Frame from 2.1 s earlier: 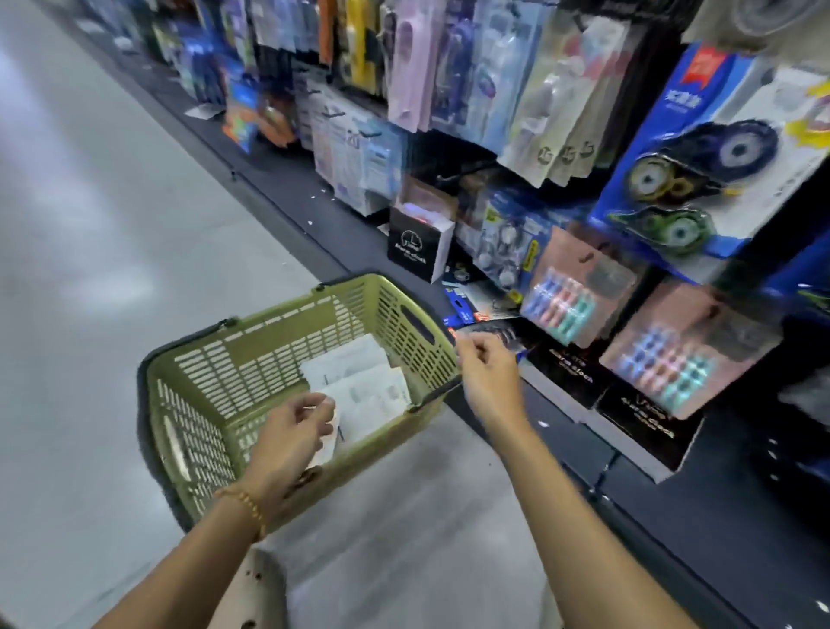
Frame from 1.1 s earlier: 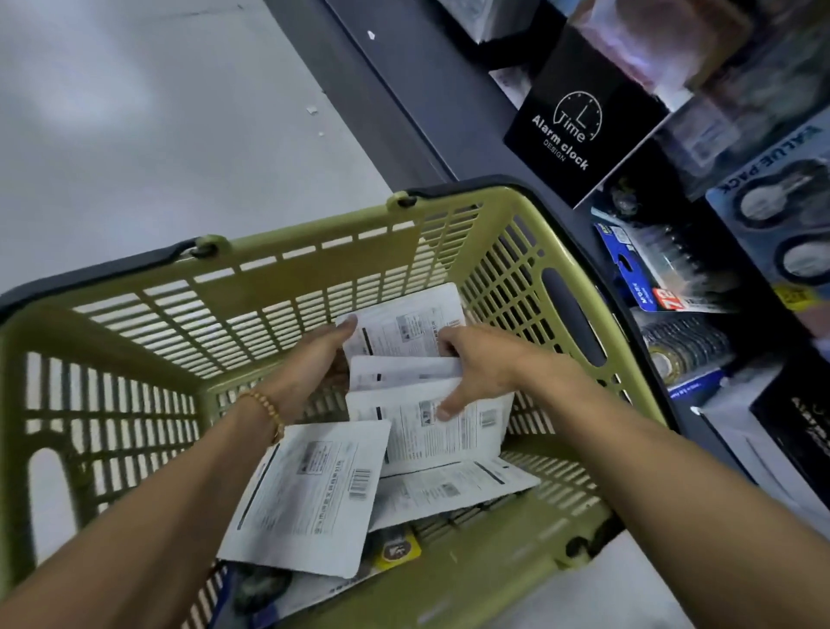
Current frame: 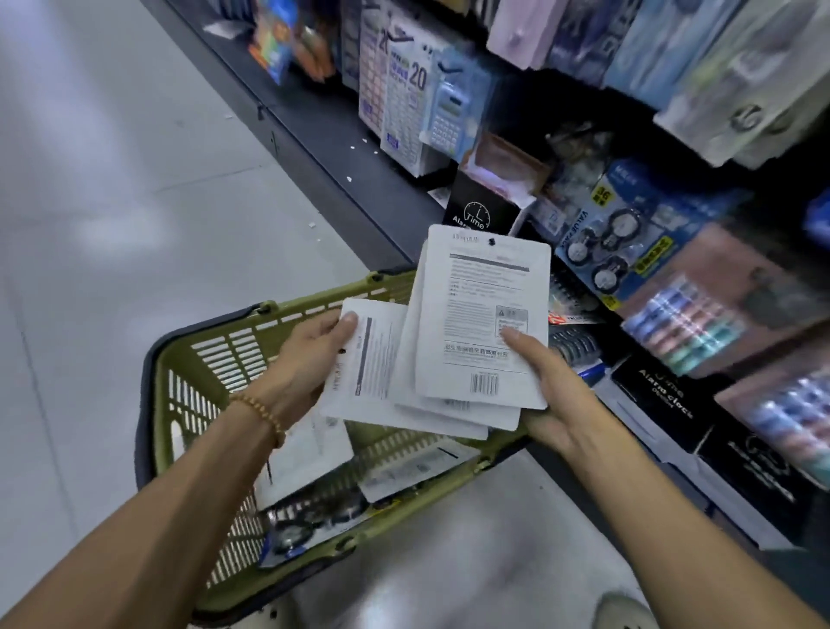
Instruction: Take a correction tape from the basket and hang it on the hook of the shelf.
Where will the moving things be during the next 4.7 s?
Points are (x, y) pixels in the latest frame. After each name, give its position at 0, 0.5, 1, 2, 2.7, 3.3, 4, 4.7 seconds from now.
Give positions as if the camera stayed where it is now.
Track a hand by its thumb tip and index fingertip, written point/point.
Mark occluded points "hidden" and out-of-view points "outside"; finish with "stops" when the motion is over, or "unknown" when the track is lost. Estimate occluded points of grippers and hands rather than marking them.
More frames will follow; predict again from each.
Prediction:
blue correction tape pack: (482, 315) (608, 332) outside outside hidden outside outside hidden
blue correction tape pack: (418, 357) (524, 397) (679, 408) outside outside outside outside outside
blue correction tape pack: (366, 363) (435, 318) (587, 360) (761, 387) outside outside outside outside
left hand: (356, 311)/(373, 323) (519, 338)/(504, 312) (721, 444)/(656, 361) outside outside outside outside outside
right hand: (499, 339)/(478, 331) (615, 353)/(593, 342) outside outside outside outside outside outside

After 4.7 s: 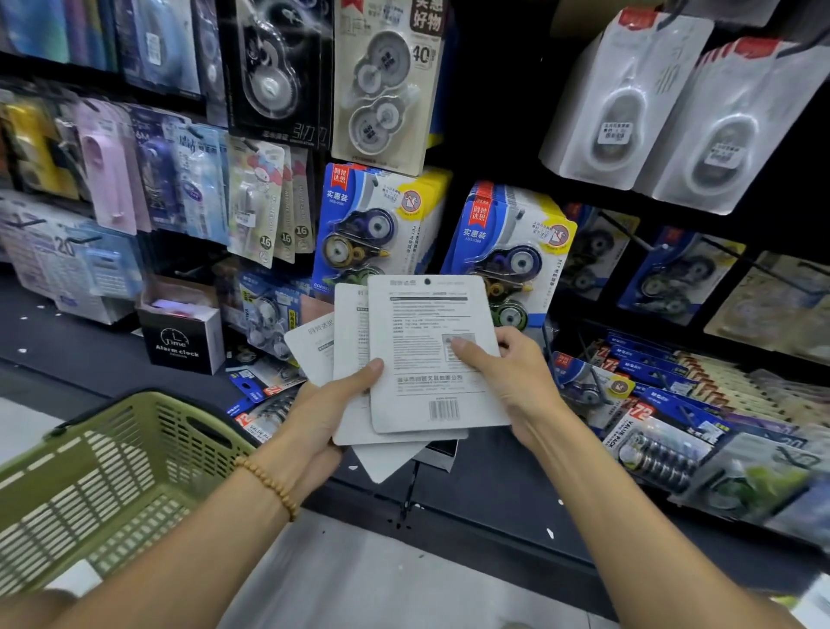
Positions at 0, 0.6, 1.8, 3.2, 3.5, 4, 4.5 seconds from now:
blue correction tape pack: (434, 350) (394, 344) (515, 276) (531, 265) stops
blue correction tape pack: (355, 363) (370, 410) (391, 356) (599, 376) (565, 373) (628, 405) (662, 313)
blue correction tape pack: (315, 353) (308, 350) (313, 340) (463, 393) (518, 390) (547, 388) (536, 373)
left hand: (387, 372)/(383, 352) (376, 360)/(369, 351) (378, 359)/(371, 342) (458, 371)/(458, 358) (539, 356)/(542, 361) (563, 366)/(568, 358) (528, 358)/(533, 340)
right hand: (449, 343)/(467, 341) (404, 361)/(402, 341) (523, 272)/(549, 278) (607, 362)/(633, 350) (558, 405)/(549, 369) (619, 392)/(641, 357) (677, 288)/(686, 297)

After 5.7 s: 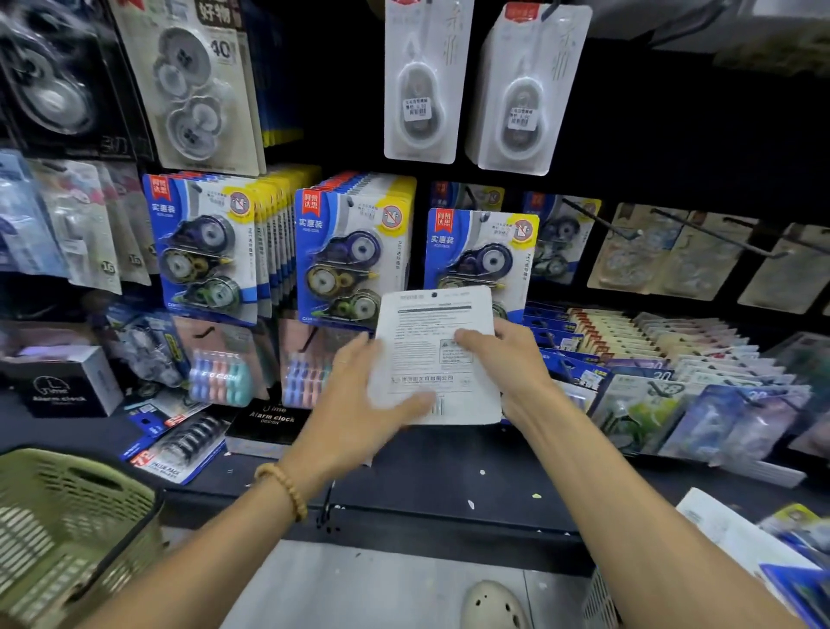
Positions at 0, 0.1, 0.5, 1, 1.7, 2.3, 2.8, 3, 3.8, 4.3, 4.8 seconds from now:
blue correction tape pack: (437, 355) (440, 357) (396, 310) (450, 300) (481, 273) (471, 254) stops
left hand: (442, 396)/(403, 339) (454, 446)/(422, 350) (393, 331)/(390, 318) (404, 366)/(411, 371) (366, 393)/(372, 393) (384, 413)/(391, 414) (134, 557)/(142, 550) outside outside outside outside
right hand: (456, 337)/(450, 328) (462, 340)/(454, 334) (461, 330)/(443, 373) (480, 271)/(482, 266) (505, 241)/(507, 254) (492, 319)/(488, 332) (290, 413)/(279, 419) (145, 463)/(144, 474) outside/(37, 624) outside/(111, 612) outside

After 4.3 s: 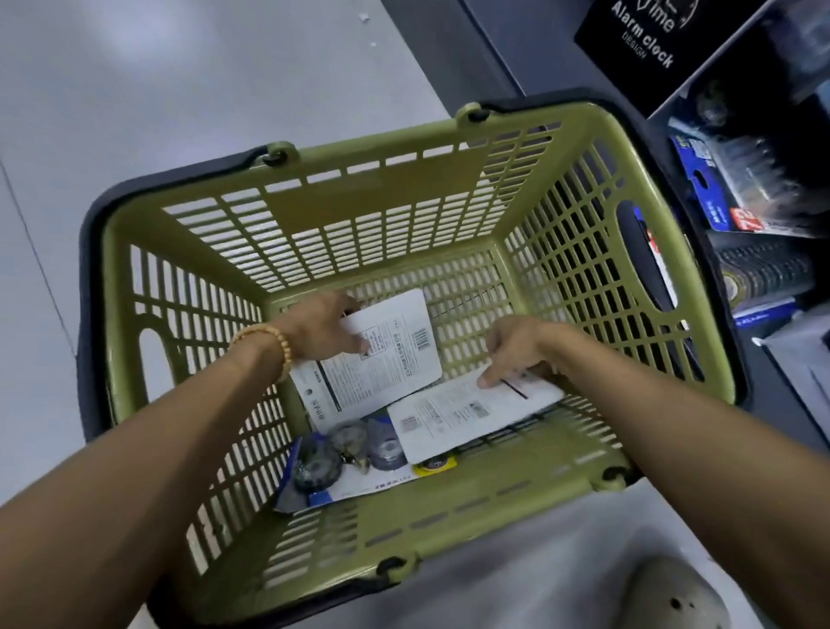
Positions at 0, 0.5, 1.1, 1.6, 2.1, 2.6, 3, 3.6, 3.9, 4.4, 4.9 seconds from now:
blue correction tape pack: (363, 463) (363, 463) (357, 463) (464, 404) outside hidden hidden hidden hidden hidden hidden
blue correction tape pack: (469, 411) (424, 334) (348, 330) (357, 334) (468, 346) hidden hidden hidden hidden hidden hidden
blue correction tape pack: (372, 359) (340, 350) (288, 381) (297, 392) (374, 437) hidden hidden hidden hidden hidden hidden
left hand: (370, 342)/(362, 326) (388, 314)/(375, 309) (336, 340)/(317, 300) (343, 337)/(318, 309) (447, 357)/(400, 319) unknown
right hand: (476, 385)/(496, 360) (457, 281)/(451, 267) (426, 428)/(429, 417) (515, 361)/(499, 362) outside unknown

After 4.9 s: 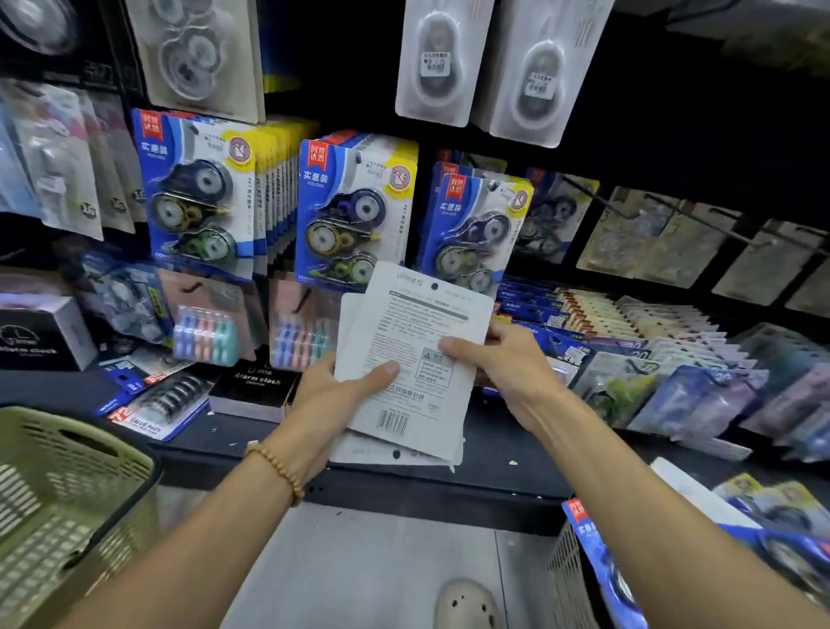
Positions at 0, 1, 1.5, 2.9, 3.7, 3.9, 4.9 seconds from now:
blue correction tape pack: (415, 361) (439, 331) (480, 349) (482, 234) (482, 234) (482, 234) hidden
blue correction tape pack: (383, 447) (398, 360) (397, 342) (375, 382) (434, 360) (437, 374) (493, 249)
left hand: (398, 366)/(387, 353) (409, 325)/(395, 327) (403, 323)/(393, 312) (359, 355)/(362, 348) (398, 362)/(400, 380) (401, 335)/(407, 338) (379, 343)/(387, 347)
right hand: (441, 345)/(448, 333) (422, 372)/(423, 334) (488, 332)/(508, 327) (504, 287)/(514, 307) (483, 345)/(488, 372) (474, 327)/(474, 332) (512, 220)/(510, 226)

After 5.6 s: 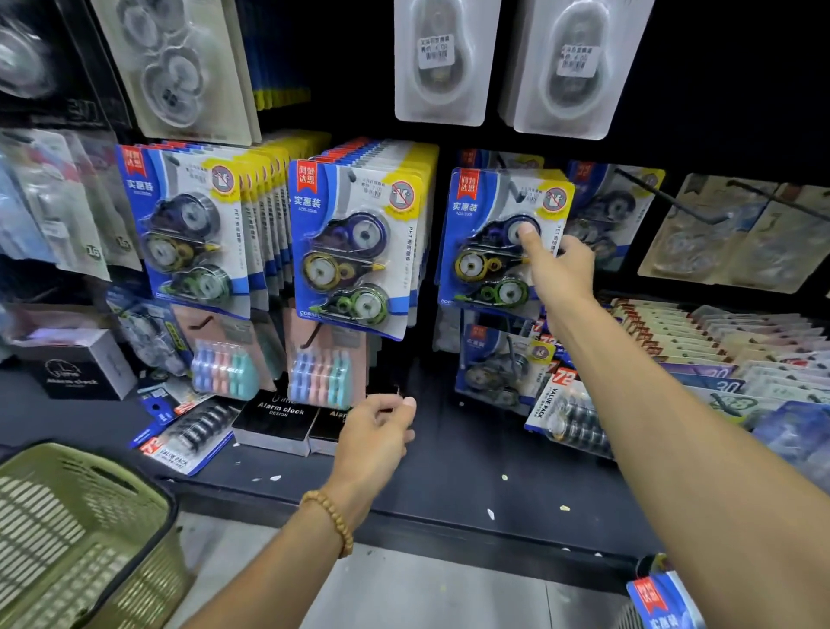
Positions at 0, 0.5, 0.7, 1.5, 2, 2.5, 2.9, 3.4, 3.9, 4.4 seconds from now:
left hand: (409, 398)/(412, 404) (482, 483)/(483, 484) (543, 548)/(541, 546) outside/(760, 550) outside/(802, 553) outside outside outside outside outside
right hand: (526, 223)/(530, 249) (641, 370)/(632, 380) (775, 477)/(764, 482) outside outside outside outside outside outside outside

